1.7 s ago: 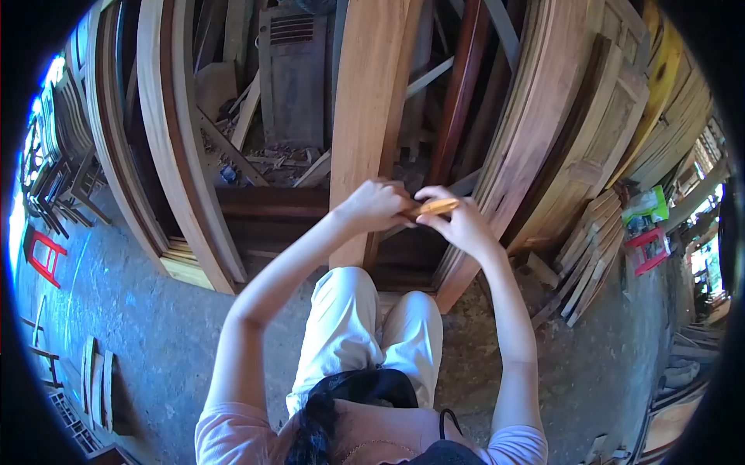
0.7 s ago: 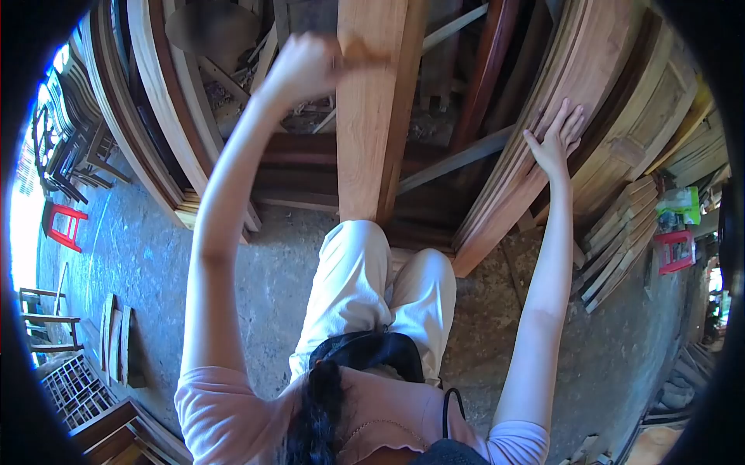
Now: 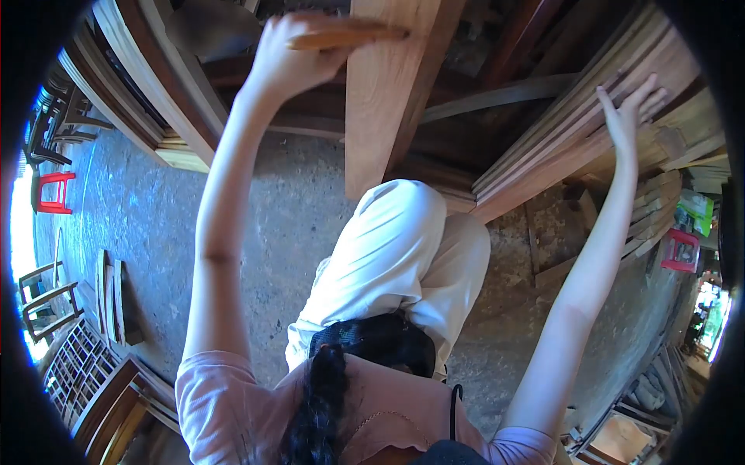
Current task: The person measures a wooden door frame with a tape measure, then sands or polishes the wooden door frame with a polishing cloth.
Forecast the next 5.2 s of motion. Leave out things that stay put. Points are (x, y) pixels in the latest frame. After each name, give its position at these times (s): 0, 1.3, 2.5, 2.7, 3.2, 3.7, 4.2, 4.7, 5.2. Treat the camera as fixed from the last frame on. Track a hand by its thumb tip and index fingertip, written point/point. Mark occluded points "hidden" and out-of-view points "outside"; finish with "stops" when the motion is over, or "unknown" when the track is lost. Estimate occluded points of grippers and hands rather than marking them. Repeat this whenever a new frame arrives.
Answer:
paintbrush with orange wooden handle: (322, 38) (347, 204) (365, 131) outside hidden hidden hidden hidden hidden
left hand: (351, 42)/(376, 24) (354, 199)/(356, 184) (379, 122)/(372, 103) outside unknown

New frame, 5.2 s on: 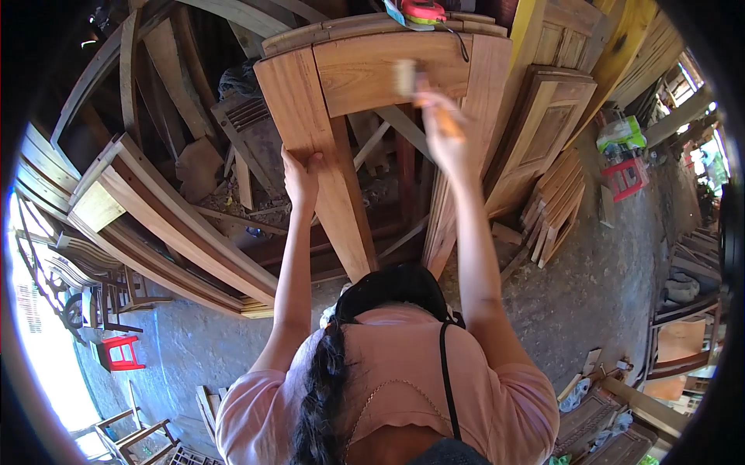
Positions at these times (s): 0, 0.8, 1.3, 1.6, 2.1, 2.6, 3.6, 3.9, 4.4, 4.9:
paintbrush with orange wooden handle: (427, 96) (454, 74) (498, 71) (503, 119) (508, 120) (501, 144) (490, 227) (490, 237) (522, 241) (552, 96)
red and yellow tape measure: (423, 10) (423, 10) (423, 10) (423, 10) (423, 10) (423, 10) (423, 10) (423, 10) (429, 12) outside
left hand: (319, 153)/(283, 144) (320, 152)/(285, 143) (319, 155)/(284, 144) (318, 154)/(284, 145) (315, 153)/(281, 145) (312, 153)/(284, 145) (306, 77)/(264, 65) outside (434, 33)/(416, 5) outside
right hand: (426, 106)/(422, 100) (442, 71)/(436, 65) (502, 70)/(493, 65) (516, 116)/(508, 112) (515, 121)/(514, 121) (507, 151)/(504, 150) (495, 227)/(493, 227) (500, 236)/(498, 236) (531, 247)/(530, 242) (547, 109)/(556, 104)

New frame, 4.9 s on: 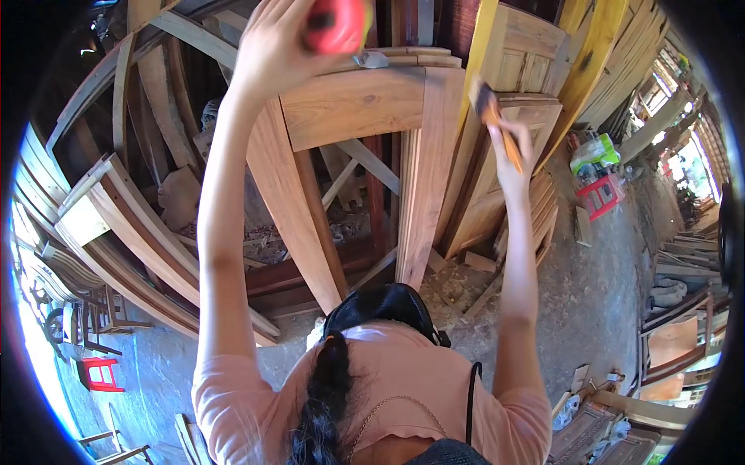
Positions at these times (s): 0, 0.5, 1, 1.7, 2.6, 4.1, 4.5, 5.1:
paintbrush with orange wooden handle: (492, 117) (415, 61) stops
red and yellow tape measure: (338, 23) (224, 191) (351, 217) (376, 235) (407, 143) (475, 108) stops
left hand: (344, 43)/outside (233, 211)/(209, 157) (350, 235)/(339, 196) (349, 253)/(328, 208) (238, 150)/(234, 151) (247, 147)/(241, 152) stops
right hand: (491, 131)/(501, 125) (408, 97)/(406, 49) (393, 236)/(381, 193) (378, 234)/(370, 218) (401, 150)/(404, 131) (470, 113)/(474, 99) stops

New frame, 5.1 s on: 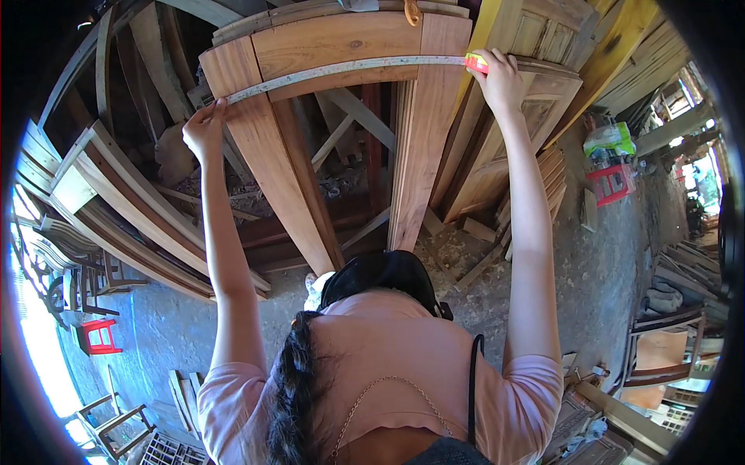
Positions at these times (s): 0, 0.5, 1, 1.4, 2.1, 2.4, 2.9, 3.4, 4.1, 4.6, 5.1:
red and yellow tape measure: (477, 63) (476, 64) (475, 64) (474, 64) (474, 64) (477, 64) (474, 65) (473, 66) (459, 62) (479, 63) (389, 81)

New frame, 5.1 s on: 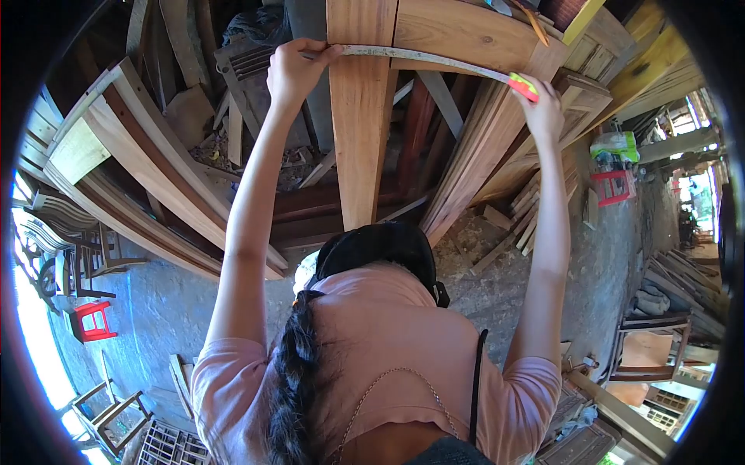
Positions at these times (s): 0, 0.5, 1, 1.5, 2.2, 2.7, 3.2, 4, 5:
red and yellow tape measure: (523, 87) (367, 90) (412, 137) (417, 151) (437, 108) (418, 104) (413, 89) (408, 86) (409, 84)
left hand: (340, 50)/(322, 48) (301, 35)/(306, 37) (369, 91)/(400, 66) (410, 124)/(409, 120) (431, 5)/outside outside stops
right hand: (515, 89)/(522, 75) (353, 94)/(375, 84) (396, 134)/(417, 127) (399, 145)/(421, 137) (423, 106)/(445, 108) (407, 100)/(426, 103) (402, 84)/(420, 89) stops

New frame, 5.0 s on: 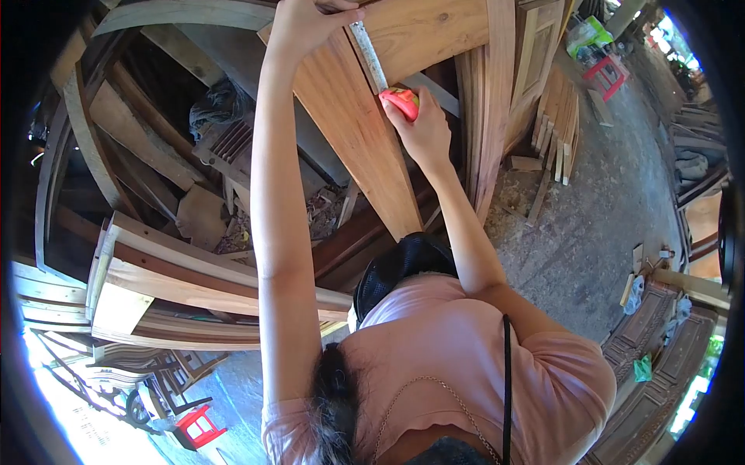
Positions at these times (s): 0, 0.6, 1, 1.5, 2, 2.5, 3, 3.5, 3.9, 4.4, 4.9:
red and yellow tape measure: (400, 102) (399, 102) (399, 103) (400, 103) (399, 103) (423, 104) (420, 206) (419, 205) (407, 191) (414, 154) (409, 152)
left hand: (361, 11)/(352, 7) (361, 11)/(352, 7) (361, 11)/(351, 6) (360, 12)/(351, 8) (360, 12)/(351, 8) outside (389, 192)/(377, 161) (396, 204)/(393, 195) (379, 195)/(374, 191) (357, 174)/(344, 175) (360, 175)/(347, 179)
right hand: (387, 104)/(411, 100) (386, 105)/(411, 100) (385, 105)/(411, 100) (385, 105)/(410, 100) (385, 103)/(410, 101) (407, 107)/(430, 98) (410, 213)/(420, 195) (408, 215)/(409, 198) (404, 198)/(400, 184) (414, 159)/(407, 145) (407, 157)/(400, 142)

